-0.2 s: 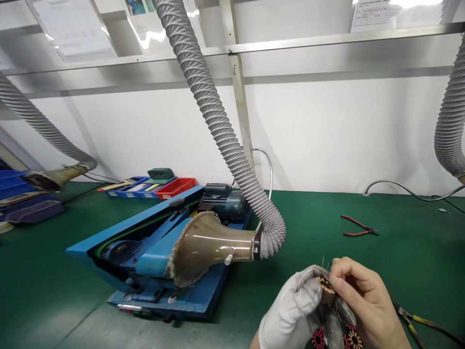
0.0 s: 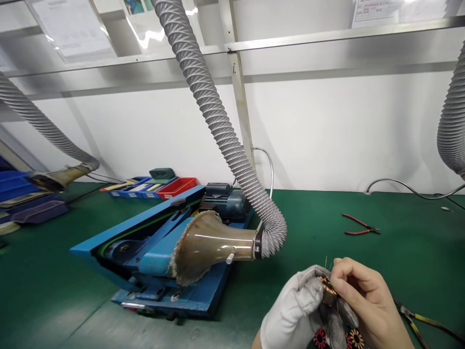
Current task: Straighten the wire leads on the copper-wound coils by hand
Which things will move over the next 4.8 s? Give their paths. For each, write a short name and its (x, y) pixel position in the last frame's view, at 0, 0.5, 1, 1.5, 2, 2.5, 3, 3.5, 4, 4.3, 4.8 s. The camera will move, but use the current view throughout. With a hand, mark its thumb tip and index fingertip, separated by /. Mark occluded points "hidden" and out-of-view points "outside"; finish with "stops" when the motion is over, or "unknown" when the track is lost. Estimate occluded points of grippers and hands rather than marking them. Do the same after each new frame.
copper-wound coil: (328, 290) (328, 292) (325, 288) (325, 288) (328, 287) (332, 288) (331, 290) (323, 282) (328, 296) (333, 300) (332, 297)
left hand: (323, 286)/(330, 282) (357, 310)/(333, 289) (346, 311)/(324, 287) (337, 286)/(324, 283) (326, 275)/(323, 283) (330, 275)/(324, 283) (327, 273)/(324, 288) (325, 287)/(334, 274) unknown
right hand: (333, 272)/(335, 297) (329, 283)/(319, 288) (335, 279)/(331, 290) (330, 280)/(332, 304) (332, 276)/(333, 302) (334, 270)/(337, 296) (331, 270)/(333, 297) (339, 273)/(340, 295) (334, 285)/(319, 275) (348, 266)/(341, 288) (331, 286)/(318, 298)

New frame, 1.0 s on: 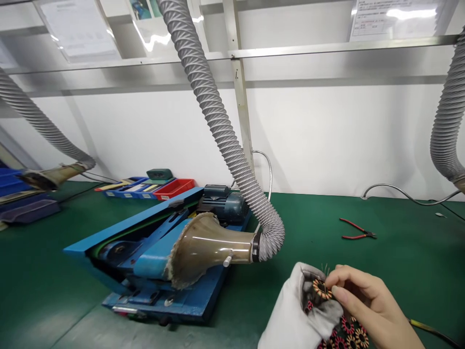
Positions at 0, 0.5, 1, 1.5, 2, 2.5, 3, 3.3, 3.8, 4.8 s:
copper-wound coil: (322, 291) (322, 290) (324, 289) (328, 290) (327, 292) (320, 284) (324, 299) (330, 302) (329, 299) (308, 299)
left hand: (342, 314)/(320, 290) (333, 288)/(321, 286) (323, 277)/(320, 286) (327, 277)/(321, 286) (323, 275)/(321, 290) (322, 289)/(331, 277) unknown
right hand: (332, 281)/(328, 293) (327, 282)/(329, 306) (329, 278)/(330, 304) (331, 273)/(333, 299) (328, 273)/(330, 300) (335, 276)/(336, 297) (331, 288)/(316, 278) (344, 269)/(337, 291) (327, 288)/(315, 300) (345, 271)/(345, 304)

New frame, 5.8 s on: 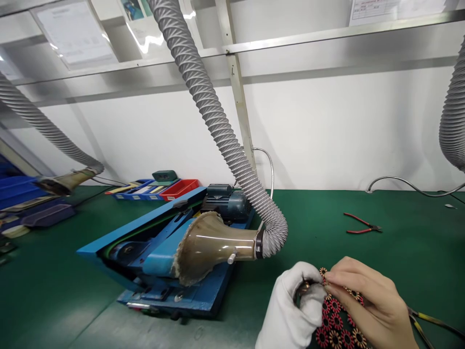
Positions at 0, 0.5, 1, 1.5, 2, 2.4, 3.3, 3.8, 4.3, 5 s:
copper-wound coil: (306, 290) (304, 290) (305, 306) (306, 305) (299, 291) (312, 309) (308, 301) (301, 287) (312, 312) (308, 302)
left hand: (311, 292)/(318, 293) (308, 294)/(318, 295) (302, 286)/(313, 296) (303, 288)/(313, 297) (300, 289)/(312, 294) (304, 284)/(313, 295) (305, 286)/(316, 292) (305, 290)/(315, 292) (308, 289)/(319, 300) (319, 292)/(327, 299)
right hand: (328, 282)/(319, 285) (328, 282)/(323, 293) (338, 269)/(337, 297) (323, 280)/(322, 299) (324, 280)/(315, 284) (332, 267)/(338, 304) (326, 275)/(323, 294) (322, 282)/(317, 285) (335, 266)/(342, 304) (330, 267)/(344, 304)

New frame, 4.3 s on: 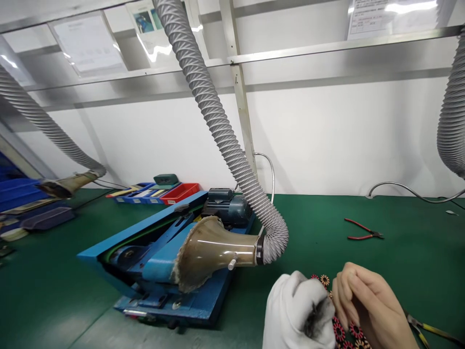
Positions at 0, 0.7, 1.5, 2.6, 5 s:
copper-wound coil: (314, 320) (310, 309) (306, 298) (306, 278) hidden
left hand: (309, 296)/(320, 308) (321, 300)/(329, 306) (319, 300)/(325, 304) (308, 271)/(311, 263) (304, 298)/(305, 256)
right hand: (337, 272)/(344, 312) (331, 274)/(346, 312) (352, 269)/(350, 284) (313, 280)/(309, 265) unknown

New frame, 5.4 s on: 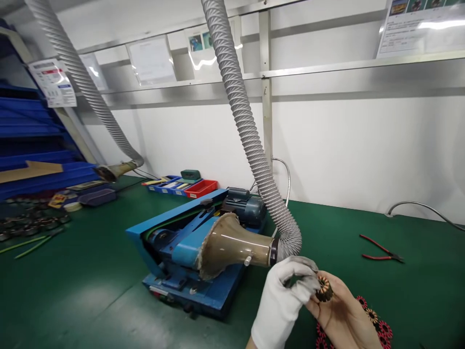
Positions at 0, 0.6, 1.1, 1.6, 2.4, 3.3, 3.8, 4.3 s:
copper-wound coil: (323, 288) (316, 295) (324, 287) (326, 281) (327, 282) (332, 284) (329, 280) (335, 280)
left hand: (316, 281)/(317, 284) (315, 276)/(317, 279) (298, 276)/(303, 270) (330, 291)/(312, 252) (331, 287)/(317, 265) (323, 293)/(334, 277) unknown
right hand: (330, 280)/(319, 273) (319, 287)/(317, 280) (329, 282)/(324, 270) (340, 281)/(329, 268) (340, 287)/(330, 271) unknown

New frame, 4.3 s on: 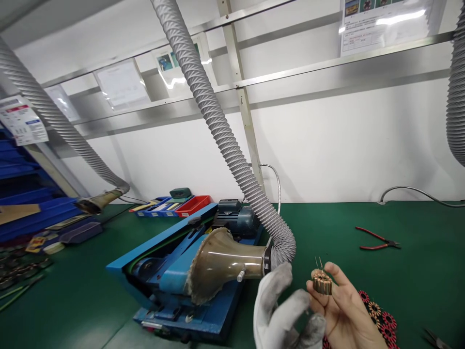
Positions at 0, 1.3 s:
copper-wound coil: (322, 282) (321, 295)
left hand: (307, 312)/(303, 297) (322, 308)/(324, 296)
right hand: (328, 284)/(326, 270) (326, 304)/(329, 296)

